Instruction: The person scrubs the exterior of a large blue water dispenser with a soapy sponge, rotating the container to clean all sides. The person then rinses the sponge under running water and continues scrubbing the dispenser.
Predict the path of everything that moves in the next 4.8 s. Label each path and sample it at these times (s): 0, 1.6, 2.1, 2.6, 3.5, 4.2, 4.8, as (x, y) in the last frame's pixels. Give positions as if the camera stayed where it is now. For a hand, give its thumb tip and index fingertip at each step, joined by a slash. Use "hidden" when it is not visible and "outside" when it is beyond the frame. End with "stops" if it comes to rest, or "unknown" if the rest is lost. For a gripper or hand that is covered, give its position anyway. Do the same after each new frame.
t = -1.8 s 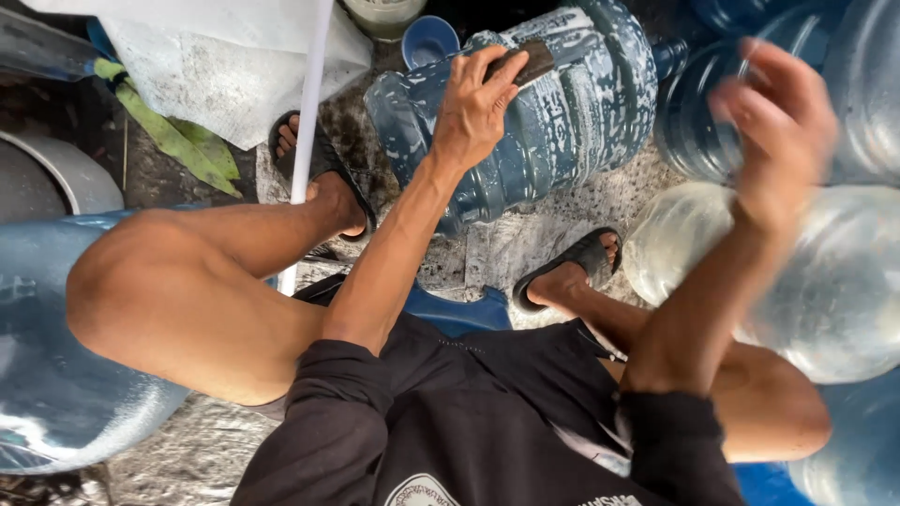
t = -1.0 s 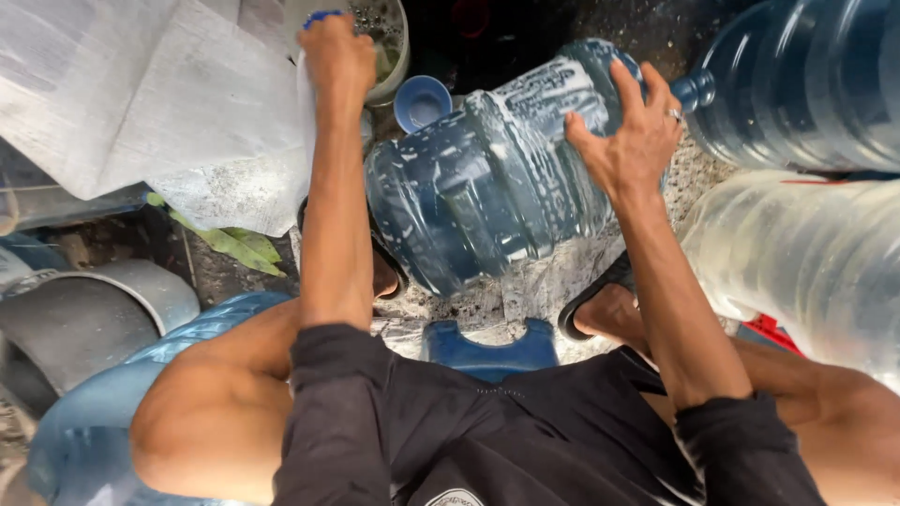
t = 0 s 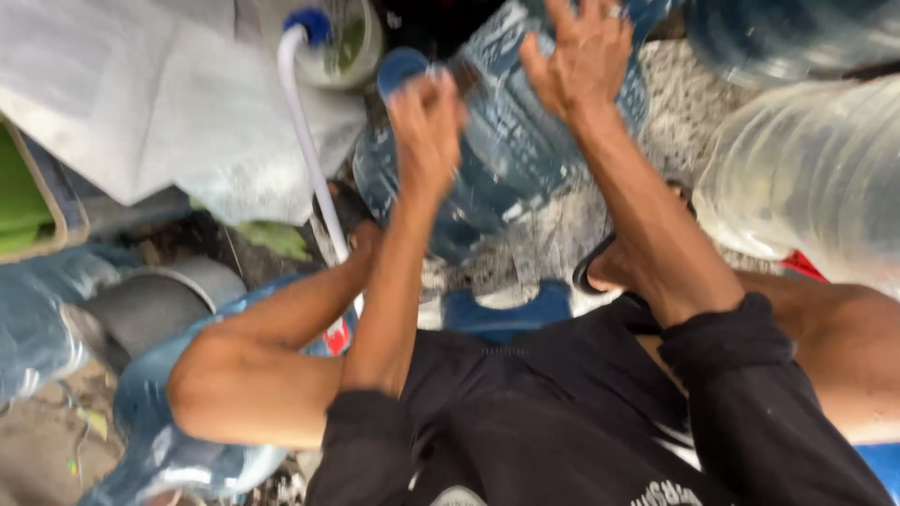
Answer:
large blue water jug: (502, 124) (486, 132) (488, 124) (491, 116) (509, 113) (510, 66) (512, 80)
dark scrubbing sponge: (447, 82) (529, 206) (468, 143) (406, 63) (428, 37) (464, 51) (494, 63)
left hand: (447, 91)/(446, 94) (507, 203)/(525, 185) (463, 144)/(461, 120) (434, 97)/(422, 68) (428, 56)/(417, 21) unknown
right hand: (531, 32)/outside outside unknown

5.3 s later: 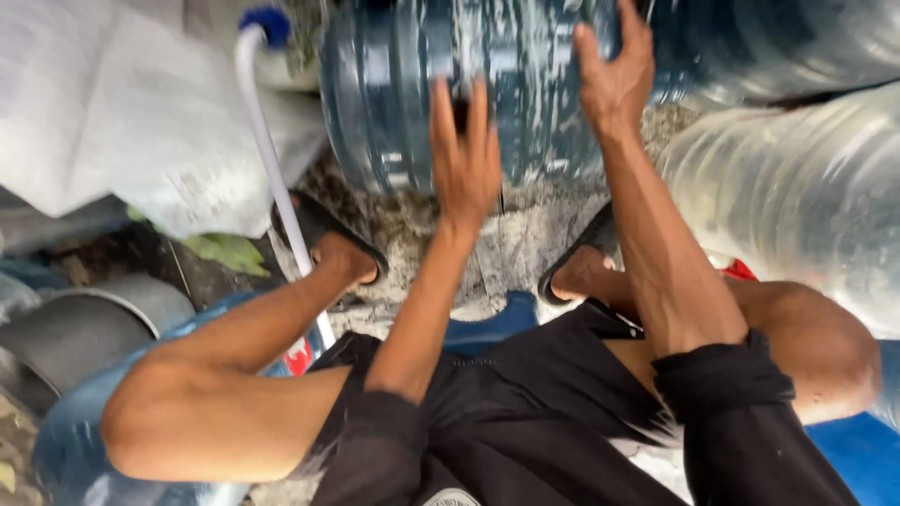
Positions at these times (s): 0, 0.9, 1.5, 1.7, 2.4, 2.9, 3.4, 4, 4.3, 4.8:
dark scrubbing sponge: (461, 112) (467, 161) (529, 157) (526, 87) (458, 127) (408, 157) (414, 178) (415, 153) (399, 134) outside
left hand: (492, 105)/(483, 81) (479, 148)/(483, 130) (542, 165)/(520, 136) (552, 93)/(521, 52) (553, 33)/outside (440, 155)/(423, 129) (434, 165)/(411, 144) (435, 147)/(423, 117) (422, 123)/(399, 97) (289, 11)/outside
right hand: (586, 17)/outside (588, 13)/outside (586, 15)/outside (586, 15)/outside (607, 7)/outside (584, 19)/outside stops

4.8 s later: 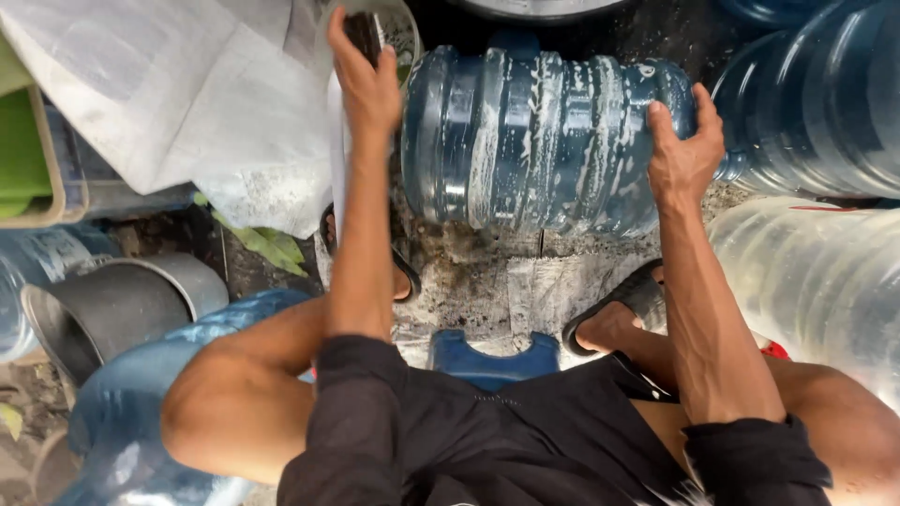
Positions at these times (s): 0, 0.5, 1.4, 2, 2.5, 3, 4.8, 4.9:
dark scrubbing sponge: (364, 37) (385, 104) (421, 221) (427, 186) (431, 157) (489, 217) hidden (530, 194)
left hand: (391, 57)/(345, 25) (407, 74)/(399, 60) (446, 199)/(410, 176) (454, 170)/(427, 139) (454, 138)/(427, 115) (519, 200)/(514, 180) unknown
right hand: (659, 103)/(700, 84) (664, 102)/(702, 83) (661, 110)/(701, 90) (659, 111)/(698, 94) (664, 112)/(702, 93) (661, 106)/(702, 88) (690, 122)/(692, 119) (669, 100)/(700, 81)

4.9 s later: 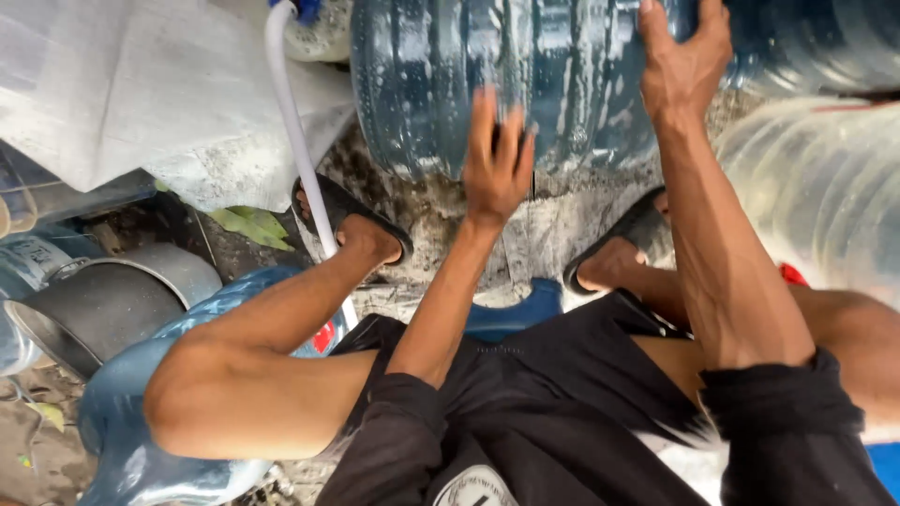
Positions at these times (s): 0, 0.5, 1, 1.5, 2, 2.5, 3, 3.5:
large blue water jug: (517, 77) (521, 78) (519, 163) (525, 145) (522, 147) (518, 137) (522, 146) (534, 146)
dark scrubbing sponge: (502, 141) (519, 46) (499, 72) (458, 155) (444, 108) (439, 133) (449, 231) (566, 25)
left hand: (536, 122)/(521, 99) (542, 48)/(537, 8) (513, 79)/(494, 28) (479, 153)/(456, 112) (462, 128)/(449, 85) (460, 137)/(438, 103) (466, 224)/(449, 200) (583, 37)/outside
right hand: (654, 3)/outside (646, 13)/outside (610, 182)/(656, 149) (547, 143)/(547, 105) (547, 147)/(547, 115) (545, 134)/(544, 99) (597, 139)/(606, 104) (641, 142)/(666, 107)

